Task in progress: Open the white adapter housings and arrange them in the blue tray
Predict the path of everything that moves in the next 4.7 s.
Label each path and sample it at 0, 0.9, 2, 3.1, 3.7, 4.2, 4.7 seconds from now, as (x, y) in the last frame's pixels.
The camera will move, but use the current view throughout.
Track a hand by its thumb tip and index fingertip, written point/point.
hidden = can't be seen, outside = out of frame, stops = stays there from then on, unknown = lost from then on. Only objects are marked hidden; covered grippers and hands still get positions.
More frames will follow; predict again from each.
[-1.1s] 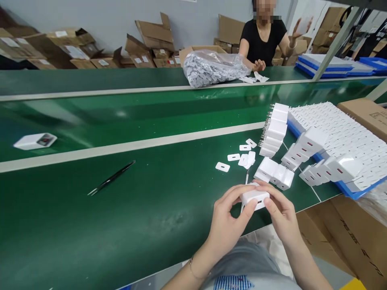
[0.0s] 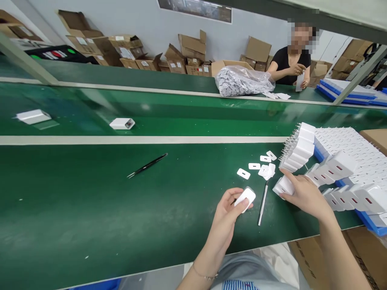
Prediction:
white adapter: (245, 199) (226, 216) (225, 209) (210, 214) (295, 193) (295, 177) (290, 181)
pair of white adapters: (284, 186) (248, 212) (241, 207) (228, 209) (304, 200) (302, 189) (301, 193)
pair of white adapters: (305, 195) (305, 195) (299, 192) (247, 206) (318, 214) (313, 203) (315, 209)
white adapter housing: (122, 123) (122, 123) (122, 123) (122, 123) (122, 123) (122, 123) (229, 125)
left hand: (249, 197)/(244, 193) (239, 227)/(232, 199) (228, 220)/(230, 196) (220, 219)/(221, 197) (294, 209)/(304, 189) (288, 194)/(299, 170) (236, 125)/(234, 122)
right hand: (282, 190)/(281, 169) (243, 225)/(253, 178) (291, 196)/(299, 181) (238, 219)/(235, 196) (310, 213)/(313, 197) (301, 200)/(309, 188) unknown

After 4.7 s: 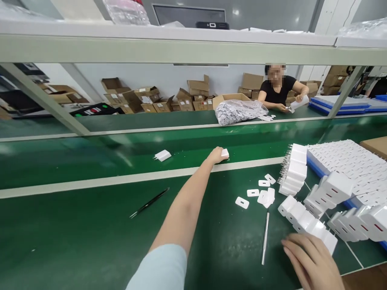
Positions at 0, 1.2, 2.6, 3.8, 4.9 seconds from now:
white adapter housing: (224, 154) (238, 207) (250, 210) (254, 220) (317, 225)
white adapter housing: (162, 155) (162, 155) (162, 155) (162, 155) (246, 146)
white slotted end cap: (242, 202) (227, 218) (242, 238) hidden hidden
left hand: (233, 151)/(231, 148) (226, 226)/(222, 205) (241, 245)/(235, 205) (254, 208)/(264, 223) (252, 143)/(251, 141)

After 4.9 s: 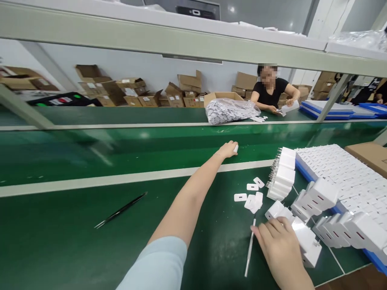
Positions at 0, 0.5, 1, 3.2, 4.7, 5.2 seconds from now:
white adapter housing: (235, 148) (148, 215) outside (237, 259) (208, 246) (211, 252)
white slotted end cap: (240, 197) hidden hidden (247, 266) (205, 252) (206, 266)
left hand: (241, 146)/(239, 143) (127, 219)/(149, 199) outside (231, 279)/(246, 289) (203, 253)/(217, 237) (203, 267)/(216, 243)

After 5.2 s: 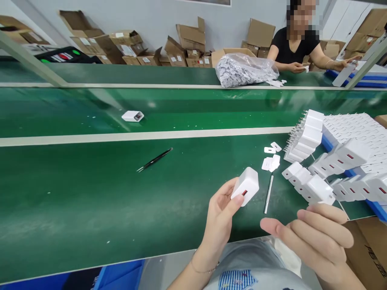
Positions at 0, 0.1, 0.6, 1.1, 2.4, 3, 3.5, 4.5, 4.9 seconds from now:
white adapter housing: (246, 186) (246, 187) (242, 185) (245, 179) (304, 172) stops
white adapter housing: (132, 116) (132, 116) (132, 116) (132, 116) (132, 116) (132, 116) (206, 103) (252, 174) (273, 166)
white slotted end cap: (244, 193) (245, 195) (241, 192) (247, 180) hidden hidden hidden hidden hidden
white slotted end cap: hidden hidden hidden hidden hidden hidden (265, 162) (258, 175) (273, 176)
left hand: (243, 193)/(247, 183) (244, 194)/(247, 183) (241, 191)/(244, 182) (246, 171)/(243, 172) (298, 180)/(303, 174) (251, 125)/(254, 124) (222, 110)/(220, 104) (256, 187)/(266, 154) (271, 194)/(263, 152)

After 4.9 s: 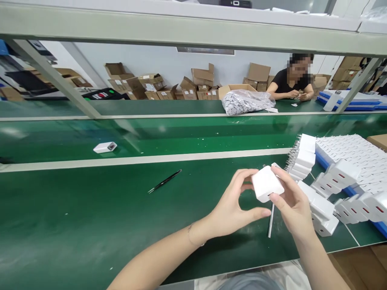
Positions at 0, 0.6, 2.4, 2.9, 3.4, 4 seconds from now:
white adapter housing: (267, 184) (301, 188) hidden hidden hidden hidden
white adapter housing: (105, 147) (105, 147) (135, 132) (173, 171) (238, 185) (276, 180)
white slotted end cap: (272, 193) (296, 201) hidden hidden hidden hidden
white slotted end cap: hidden hidden hidden (226, 185) (257, 197) (268, 199)
left hand: (270, 210)/(261, 173) (299, 209)/(294, 181) (169, 140)/(168, 135) (220, 189)/(227, 169) (248, 202)/(259, 173) (270, 210)/(265, 174)
right hand: (270, 193)/(268, 171) (302, 197)/(289, 193) unknown

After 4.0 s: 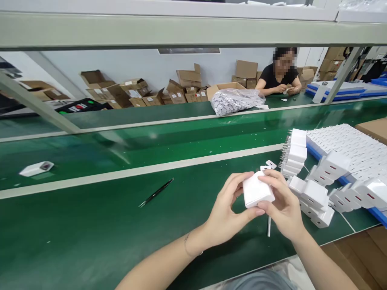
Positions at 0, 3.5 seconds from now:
white adapter housing: (258, 190) (325, 189)
white adapter housing: (36, 168) (234, 205)
left hand: (263, 214)/(255, 176) (235, 209)/(238, 189)
right hand: (259, 201)/(258, 180) (282, 204)/(275, 187)

